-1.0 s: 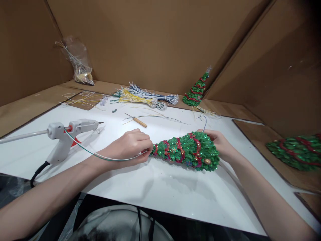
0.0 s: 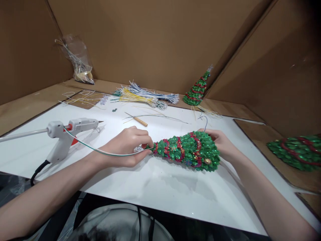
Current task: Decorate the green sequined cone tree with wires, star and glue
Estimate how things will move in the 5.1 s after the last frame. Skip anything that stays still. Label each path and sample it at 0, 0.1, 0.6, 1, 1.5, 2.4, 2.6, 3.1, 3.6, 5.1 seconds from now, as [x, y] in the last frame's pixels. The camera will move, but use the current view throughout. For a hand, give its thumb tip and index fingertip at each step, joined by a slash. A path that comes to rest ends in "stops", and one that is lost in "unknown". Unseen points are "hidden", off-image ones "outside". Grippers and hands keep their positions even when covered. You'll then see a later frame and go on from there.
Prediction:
green and white wire pair: [104, 153] [104, 152] [104, 150] [105, 147] [105, 141] [104, 137] [104, 137] [102, 139] [103, 147] [102, 143]
left hand: [148, 150]/[150, 152] [147, 149]/[148, 152] [148, 148]/[147, 152] [151, 148]/[150, 153] [149, 146]/[153, 146] [147, 144]/[151, 143] [146, 144]/[151, 143] [144, 144]/[149, 145] [144, 147]/[142, 151] [146, 145]/[150, 146]

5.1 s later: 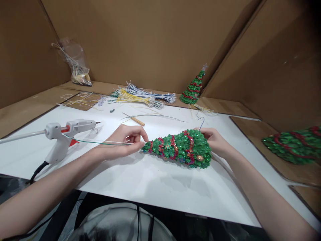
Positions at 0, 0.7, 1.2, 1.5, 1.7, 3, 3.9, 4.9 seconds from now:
green and white wire pair: [99, 143] [96, 158] [90, 159] [91, 159] [92, 158] [93, 163] [95, 173] [102, 174]
left hand: [142, 143]/[146, 145] [144, 145]/[148, 145] [140, 145]/[141, 147] [143, 144]/[139, 146] [144, 144]/[138, 147] [140, 146]/[137, 148] [143, 148]/[139, 153] [145, 147]/[139, 152]

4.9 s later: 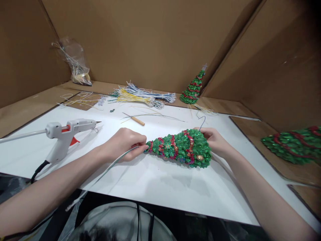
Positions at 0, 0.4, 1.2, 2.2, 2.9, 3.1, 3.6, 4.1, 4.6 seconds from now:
green sequined cone tree with red garland: [181, 147] [180, 148] [180, 148] [180, 148] [180, 147] [178, 147] [175, 146] stops
green and white wire pair: [103, 173] [105, 158] [118, 154] [129, 148] [133, 145] [137, 145] [143, 146] [204, 153] [203, 152]
thin dark hooked wire: [204, 120] [204, 121] [204, 121] [204, 121] [204, 122] [204, 121] [203, 121] [201, 133] [206, 134]
left hand: [145, 146]/[139, 152] [142, 145]/[136, 150] [142, 147]/[138, 150] [144, 147]/[139, 149] [143, 146]/[134, 149] [143, 143]/[133, 148] stops
right hand: [189, 141]/[192, 142] [189, 141]/[191, 143] [189, 141]/[191, 142] [189, 142]/[191, 142] [189, 139]/[190, 140] [189, 140]/[192, 140] [189, 138]/[187, 137] [202, 138]/[201, 146] [211, 152]/[215, 152]

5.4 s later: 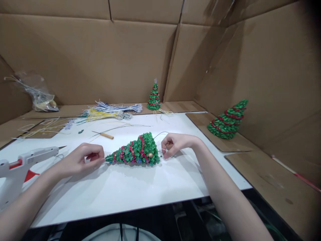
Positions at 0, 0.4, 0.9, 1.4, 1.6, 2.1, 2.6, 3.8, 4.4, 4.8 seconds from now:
green sequined cone tree with red garland: [136, 151] [136, 151] [136, 151] [137, 150] [138, 150] [143, 149] [143, 150] [139, 151] [134, 151] [133, 151]
green and white wire pair: [161, 151] [165, 150] [165, 149] [165, 151] [166, 150] [170, 155] [172, 163] [168, 178] [163, 172] [165, 173]
left hand: [104, 159]/[97, 165] [104, 159]/[98, 165] [104, 160]/[99, 164] [104, 157]/[100, 162] [105, 156]/[102, 161] [107, 156]/[107, 160] [110, 160]/[108, 160] [104, 158]/[102, 160] [101, 157]/[102, 164] [97, 157]/[98, 159]
right hand: [166, 159]/[166, 155] [170, 153]/[173, 153] [170, 146]/[178, 153] [165, 151]/[175, 154] [166, 149]/[174, 153] [162, 152]/[164, 151] [149, 154]/[148, 151] [142, 158]/[137, 148] [134, 160]/[129, 149] [135, 159]/[134, 149]

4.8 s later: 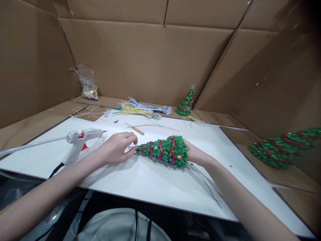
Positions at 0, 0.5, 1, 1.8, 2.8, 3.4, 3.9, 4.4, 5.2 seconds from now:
green and white wire pair: [205, 182] [206, 186] [205, 187] [205, 186] [205, 186] stops
white hot glue gun: [80, 140] [80, 140] [80, 140] [80, 140] [80, 140] [80, 140] [80, 140] [84, 139] [117, 154]
left hand: [135, 147]/[135, 148] [133, 148]/[131, 152] [138, 148]/[132, 147] [135, 146]/[135, 148] [136, 148]/[131, 149] [126, 153]/[118, 158] [67, 156]/[59, 157] [90, 146]/[89, 145] [117, 162]/[114, 166]
right hand: [173, 158]/[167, 149] [173, 158]/[168, 152] [174, 159]/[167, 153] [172, 159]/[165, 149] [171, 158]/[164, 150] [169, 159]/[164, 150] [167, 159]/[168, 156] [168, 159]/[167, 154] [168, 160]/[168, 157]

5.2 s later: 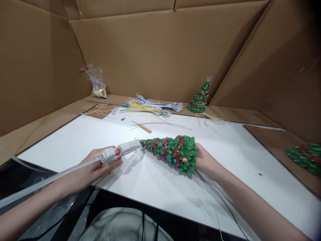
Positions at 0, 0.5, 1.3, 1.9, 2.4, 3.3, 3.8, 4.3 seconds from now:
white hot glue gun: [119, 153] [122, 155] [122, 157] stops
left hand: [120, 161]/[118, 165] [121, 161]/[114, 168] stops

